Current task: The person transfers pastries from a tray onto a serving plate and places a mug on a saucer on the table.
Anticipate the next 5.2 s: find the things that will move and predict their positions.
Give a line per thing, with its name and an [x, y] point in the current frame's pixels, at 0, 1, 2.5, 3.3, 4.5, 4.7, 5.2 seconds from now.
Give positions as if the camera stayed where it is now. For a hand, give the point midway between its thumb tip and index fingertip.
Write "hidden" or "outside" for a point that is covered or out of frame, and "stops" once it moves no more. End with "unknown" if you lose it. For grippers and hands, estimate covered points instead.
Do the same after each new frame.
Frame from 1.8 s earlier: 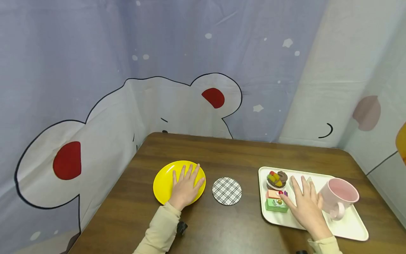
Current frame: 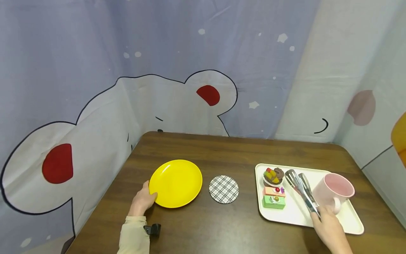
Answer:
metal tongs: [308, 198] [306, 211] [305, 222] [307, 216] [249, 193] [241, 191] [219, 191]
green cake slice: [274, 202] [274, 202] [274, 202] [274, 195] [221, 177] [214, 175] [193, 179]
right hand: [310, 212] [315, 230] [312, 230] [316, 225] [257, 199] [248, 196] [226, 195]

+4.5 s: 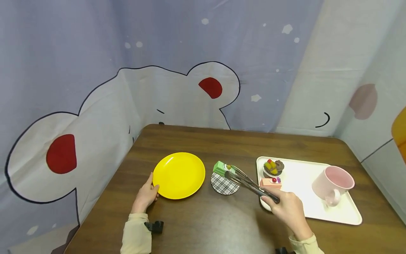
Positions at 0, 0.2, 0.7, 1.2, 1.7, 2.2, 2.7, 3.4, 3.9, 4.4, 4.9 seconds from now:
metal tongs: [251, 185] [243, 183] [221, 184] [208, 188] [210, 190] [238, 192] [268, 193] [295, 200] stops
green cake slice: [223, 169] [216, 168] [195, 172] [182, 180] [181, 183] stops
right hand: [259, 191] [250, 188] [228, 187] [215, 190] [217, 192] [244, 196] [272, 201] [299, 210] [303, 208] [301, 207] [305, 207]

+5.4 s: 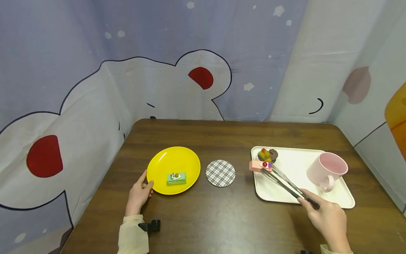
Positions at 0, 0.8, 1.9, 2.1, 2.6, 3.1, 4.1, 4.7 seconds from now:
metal tongs: [288, 186] [249, 173] [206, 171] [206, 172] [208, 171] [214, 179] [278, 184] [286, 188]
pink cake slice: [261, 167] [224, 156] [184, 160] [183, 164] [183, 168] stops
right hand: [296, 192] [256, 179] [214, 174] [213, 175] [215, 175] [222, 186] [281, 193] [292, 199]

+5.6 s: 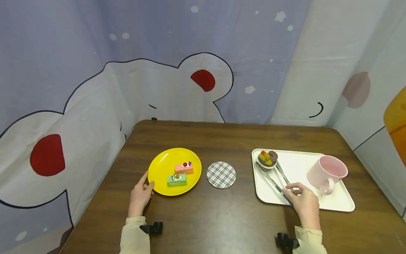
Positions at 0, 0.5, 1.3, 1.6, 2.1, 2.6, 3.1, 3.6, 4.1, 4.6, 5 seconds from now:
metal tongs: [281, 185] [278, 181] [267, 176] [244, 175] [220, 166] [206, 163] [203, 165] [203, 162] [213, 163] [235, 165] [252, 163]
fruit-topped chocolate cupcake: [267, 159] [266, 158] [254, 154] [228, 157] [202, 151] [187, 153] [181, 156] stops
right hand: [282, 188] [277, 188] [267, 187] [246, 186] [222, 173] [207, 169] [203, 166] [203, 163] [216, 165] [237, 168] [252, 168]

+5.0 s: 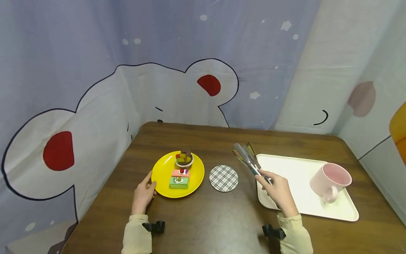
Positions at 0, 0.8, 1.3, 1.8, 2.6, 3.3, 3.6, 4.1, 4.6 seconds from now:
metal tongs: [254, 167] [289, 186] [293, 192] [296, 197] stops
pink mug: [331, 181] [331, 181] [331, 181] [331, 181] [330, 180] [329, 180] [315, 171] [249, 166] [228, 166]
right hand: [254, 172] [287, 192] [290, 195] [313, 190] [329, 192] [321, 192] [307, 185] [256, 179] [233, 178]

